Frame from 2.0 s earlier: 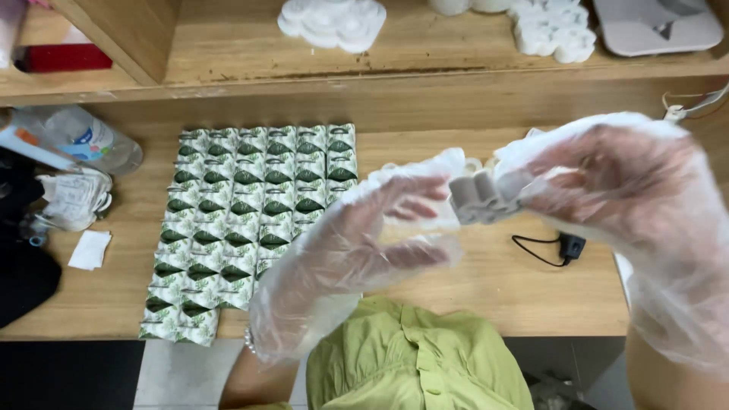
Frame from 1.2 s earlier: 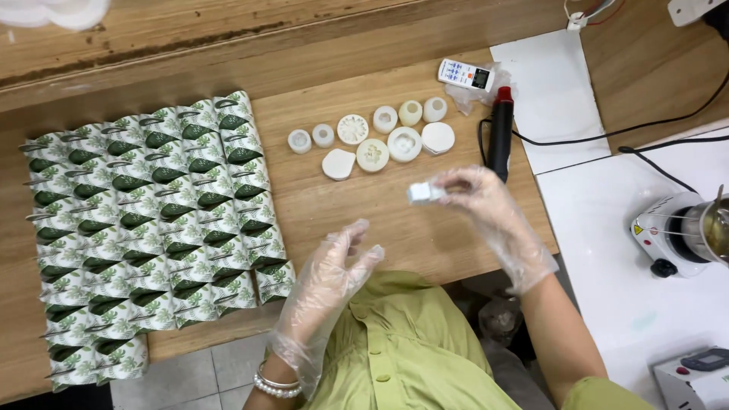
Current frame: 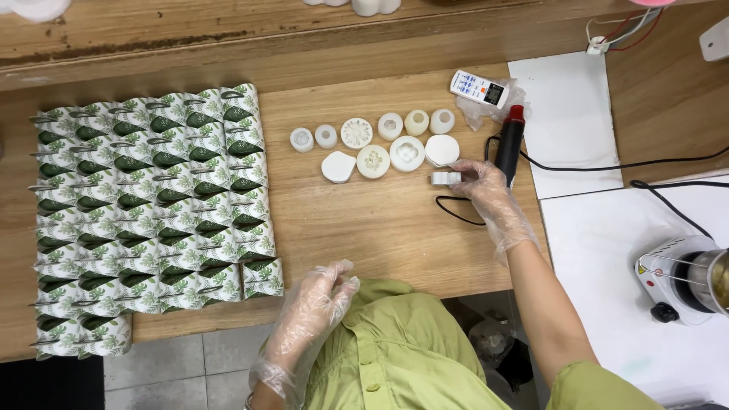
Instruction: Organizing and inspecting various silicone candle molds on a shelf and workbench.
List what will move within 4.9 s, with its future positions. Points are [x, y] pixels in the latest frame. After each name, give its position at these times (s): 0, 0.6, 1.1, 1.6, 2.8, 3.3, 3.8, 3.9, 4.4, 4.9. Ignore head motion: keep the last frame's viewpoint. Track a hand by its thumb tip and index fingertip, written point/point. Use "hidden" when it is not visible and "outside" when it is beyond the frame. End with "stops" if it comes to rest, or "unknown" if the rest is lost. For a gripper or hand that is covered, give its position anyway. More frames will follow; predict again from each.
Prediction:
left hand: [355, 283]/[347, 264] [328, 287]/[329, 256] [284, 311]/[282, 279] [298, 309]/[294, 278] unknown
right hand: [453, 188]/[452, 168] [509, 170]/[516, 150] [458, 190]/[461, 177] [450, 177]/[445, 181] [587, 2]/outside unknown

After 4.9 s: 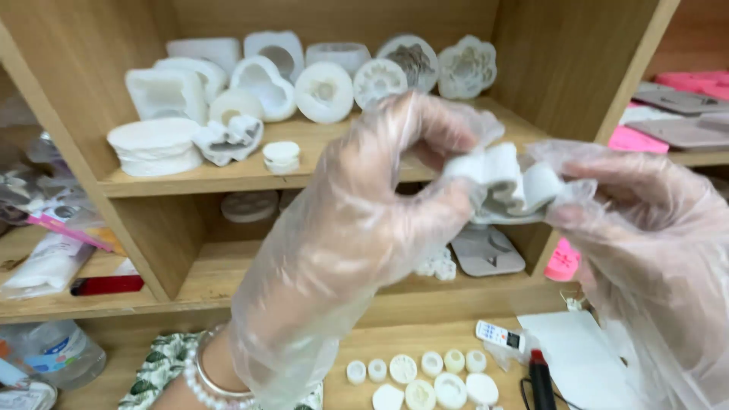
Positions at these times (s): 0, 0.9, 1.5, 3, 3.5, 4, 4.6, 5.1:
larger fish-shaped silicone mold: [507, 186] outside outside outside hidden hidden hidden hidden
curved fish-shaped silicone mold: [229, 138] [229, 138] [229, 138] [229, 138] [229, 138] [229, 138] [267, 127] [256, 95]
left hand: [478, 183]/[468, 147] outside outside outside outside/[465, 404] [332, 259]/[324, 226] [288, 144]/[273, 132] [293, 115]/[274, 93]
right hand: [567, 200]/[580, 174] outside outside outside unknown

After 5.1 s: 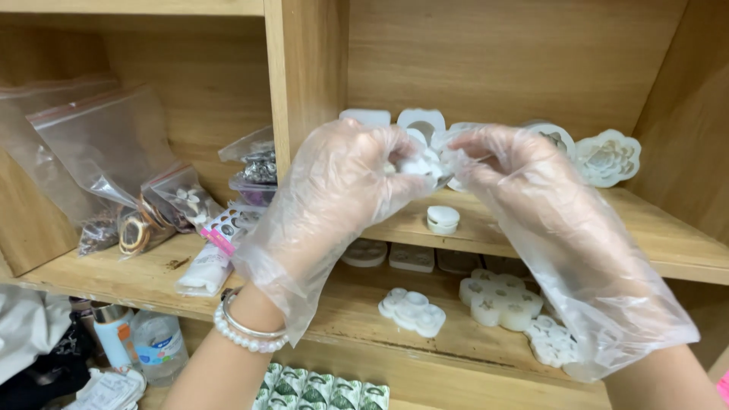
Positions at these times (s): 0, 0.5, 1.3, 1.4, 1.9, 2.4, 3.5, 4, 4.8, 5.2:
curved fish-shaped silicone mold: [428, 163] [571, 290] outside outside outside outside outside outside stops
left hand: [428, 182]/[412, 161] [534, 292]/[535, 272] outside outside outside outside outside outside [369, 371]/[363, 332] [311, 290]/[289, 256]
right hand: [451, 162]/[446, 154] [617, 301]/[605, 277] outside outside outside outside outside outside [430, 259]/[451, 229] [383, 203]/[395, 177]

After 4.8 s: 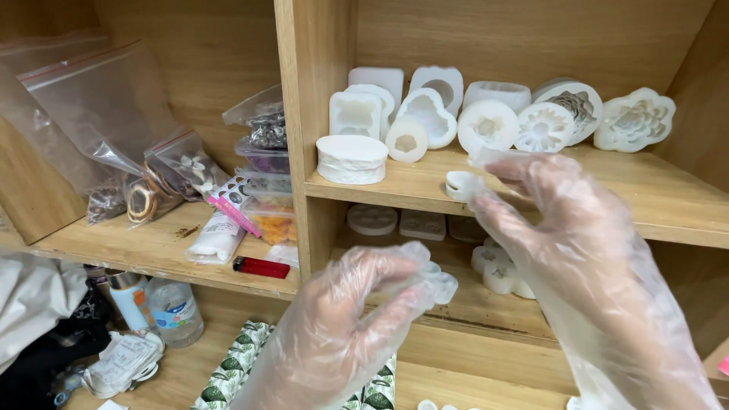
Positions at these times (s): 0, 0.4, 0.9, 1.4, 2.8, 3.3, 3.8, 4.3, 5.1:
small round translucent mold: [407, 140] [407, 140] [411, 138] [476, 90] outside outside stops
round daisy-pattern silicone mold: [543, 128] [543, 128] [543, 128] [543, 128] [543, 128] [543, 128] [543, 128] [543, 128] [562, 148]
left hand: [419, 301]/[411, 265] [363, 220]/[338, 186] [380, 185]/[358, 140] [452, 229]/[408, 166] outside outside outside [445, 349]/[445, 310] [524, 137]/[529, 123]
right hand: [480, 193]/[499, 164] [429, 136]/[437, 113] [416, 147]/[408, 119] [485, 106]/[478, 94] outside outside outside [560, 397]/[559, 384] [584, 148]/[570, 135]

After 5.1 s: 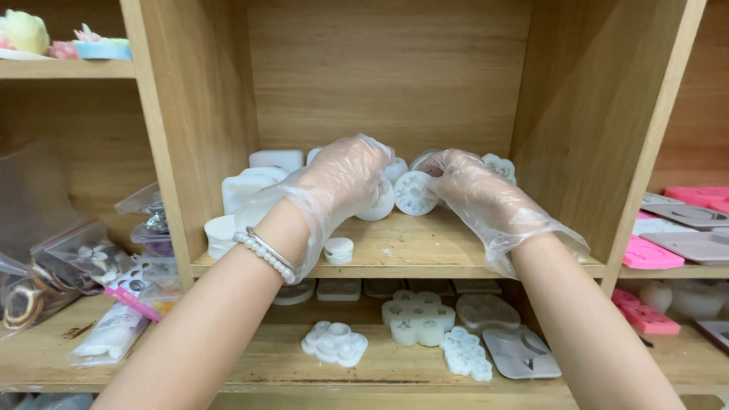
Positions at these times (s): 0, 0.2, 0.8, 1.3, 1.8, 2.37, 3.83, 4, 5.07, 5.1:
round daisy-pattern silicone mold: [416, 192] [410, 191] [443, 169] outside outside outside hidden hidden hidden hidden
thick round flower silicone mold: [376, 199] [376, 199] [376, 199] [376, 199] [376, 199] [376, 199] [376, 199] [376, 199] [350, 184] [351, 181]
left hand: [375, 185]/[379, 173] [381, 187]/[382, 176] [430, 237]/[431, 111] outside outside outside unknown
right hand: [424, 191]/[415, 181] [426, 191]/[416, 180] [469, 177]/[467, 159] outside outside outside unknown

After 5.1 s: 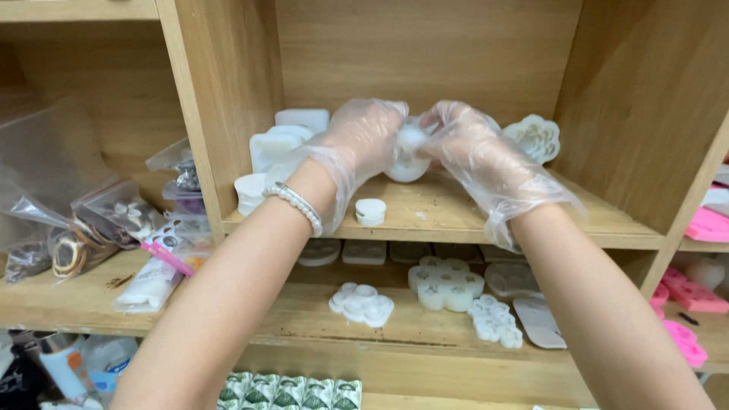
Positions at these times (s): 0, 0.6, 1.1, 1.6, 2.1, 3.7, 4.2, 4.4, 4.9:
thick round flower silicone mold: [408, 154] [456, 121] [491, 347] outside outside outside hidden hidden hidden
left hand: [396, 150]/[394, 131] [425, 140]/[422, 117] [460, 349]/[450, 314] outside outside outside outside outside/[368, 405] [298, 218]/[241, 159]
right hand: [412, 156]/[417, 134] [465, 124]/[461, 109] [516, 349]/[525, 334] outside outside outside unknown

